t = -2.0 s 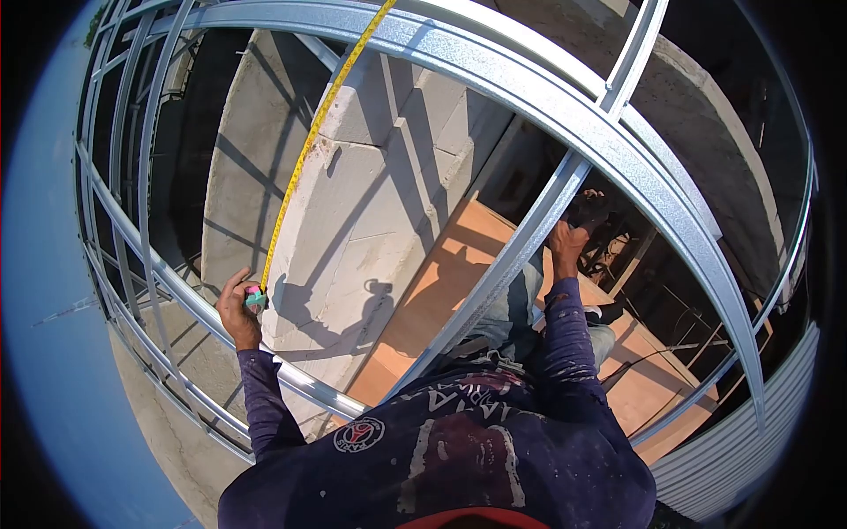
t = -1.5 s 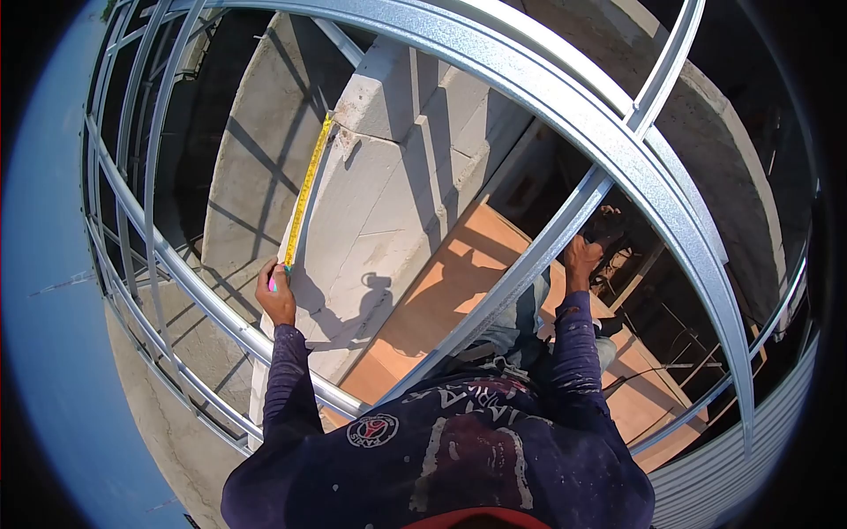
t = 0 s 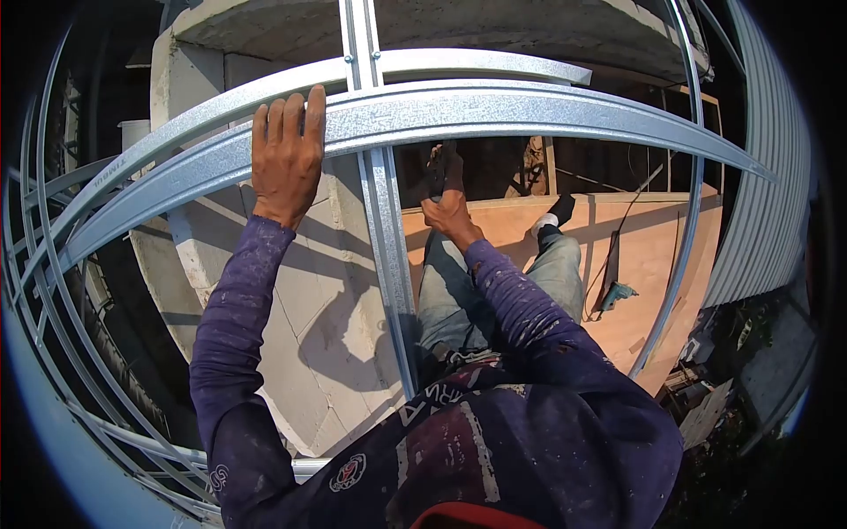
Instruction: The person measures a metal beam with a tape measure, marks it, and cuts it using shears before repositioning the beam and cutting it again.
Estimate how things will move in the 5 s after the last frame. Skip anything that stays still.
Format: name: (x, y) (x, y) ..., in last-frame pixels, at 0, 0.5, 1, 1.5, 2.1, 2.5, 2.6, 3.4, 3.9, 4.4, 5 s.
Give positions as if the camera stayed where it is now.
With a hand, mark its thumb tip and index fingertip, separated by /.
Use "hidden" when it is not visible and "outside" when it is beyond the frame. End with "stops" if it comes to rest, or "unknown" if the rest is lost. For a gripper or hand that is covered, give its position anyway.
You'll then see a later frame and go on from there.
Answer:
metal shears with orange handles: (435, 179) (448, 168) (472, 158) (475, 165) (474, 164) (482, 165) (483, 167) (487, 164) stops
long galvanized metal beam: (404, 114) (409, 92) (404, 64) (400, 66) (395, 69) (395, 66) (395, 65) (392, 70) (383, 72) (390, 71) (392, 72)
left hand: (307, 127)/(320, 85) (291, 126)/(322, 75) (296, 94)/(310, 74) (297, 95)/(314, 74) (300, 95)/(319, 69) (300, 95)/(318, 72) (302, 97)/(320, 72) (304, 101)/(319, 75) (309, 93)/(319, 79) (307, 100)/(323, 73) (307, 103)/(323, 75)
right hand: (422, 193)/(447, 151) (433, 185)/(452, 152) (447, 179)/(469, 149) (451, 194)/(473, 150) (455, 197)/(461, 196) (466, 207)/(472, 215) (467, 209)/(474, 218) (468, 196)/(472, 207) (461, 193)/(468, 208) (456, 192)/(463, 205) (462, 176)/(469, 196)

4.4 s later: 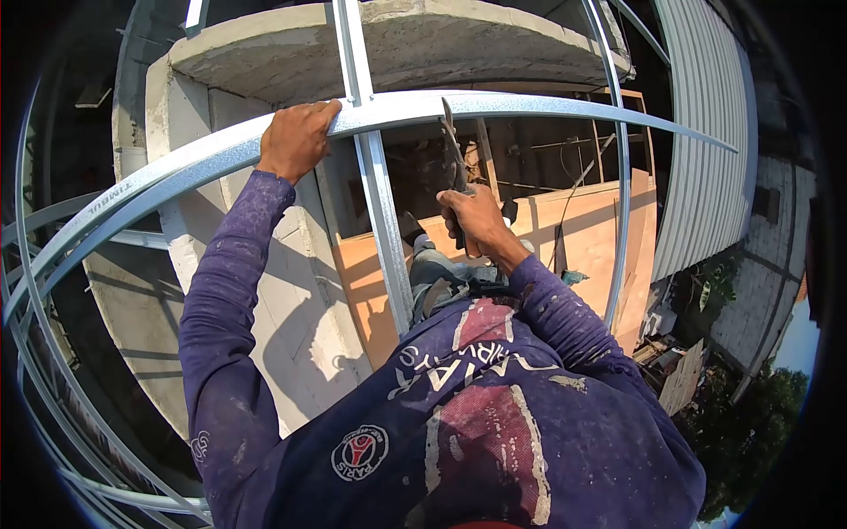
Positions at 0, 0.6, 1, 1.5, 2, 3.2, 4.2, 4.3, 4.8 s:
metal shears with orange handles: (457, 172) (460, 169) (456, 168) (459, 176) (460, 185) (443, 198) (443, 190) (440, 190) (434, 190)
right hand: (441, 195)/(445, 205) (445, 183)/(450, 197) (439, 190)/(446, 195) (451, 201)/(460, 184) (461, 222)/(468, 180) (439, 232)/(454, 192) (442, 222)/(454, 204) (438, 221)/(448, 201) (430, 226)/(444, 197)

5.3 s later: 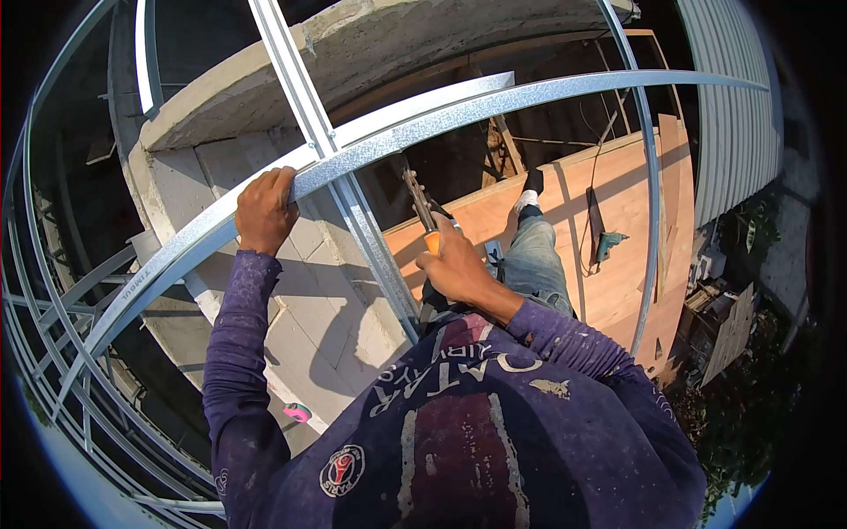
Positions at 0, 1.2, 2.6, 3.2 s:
right hand: (423, 257)/(438, 213) (418, 243)/(433, 239) (416, 226)/(430, 231) (411, 216)/(422, 224)

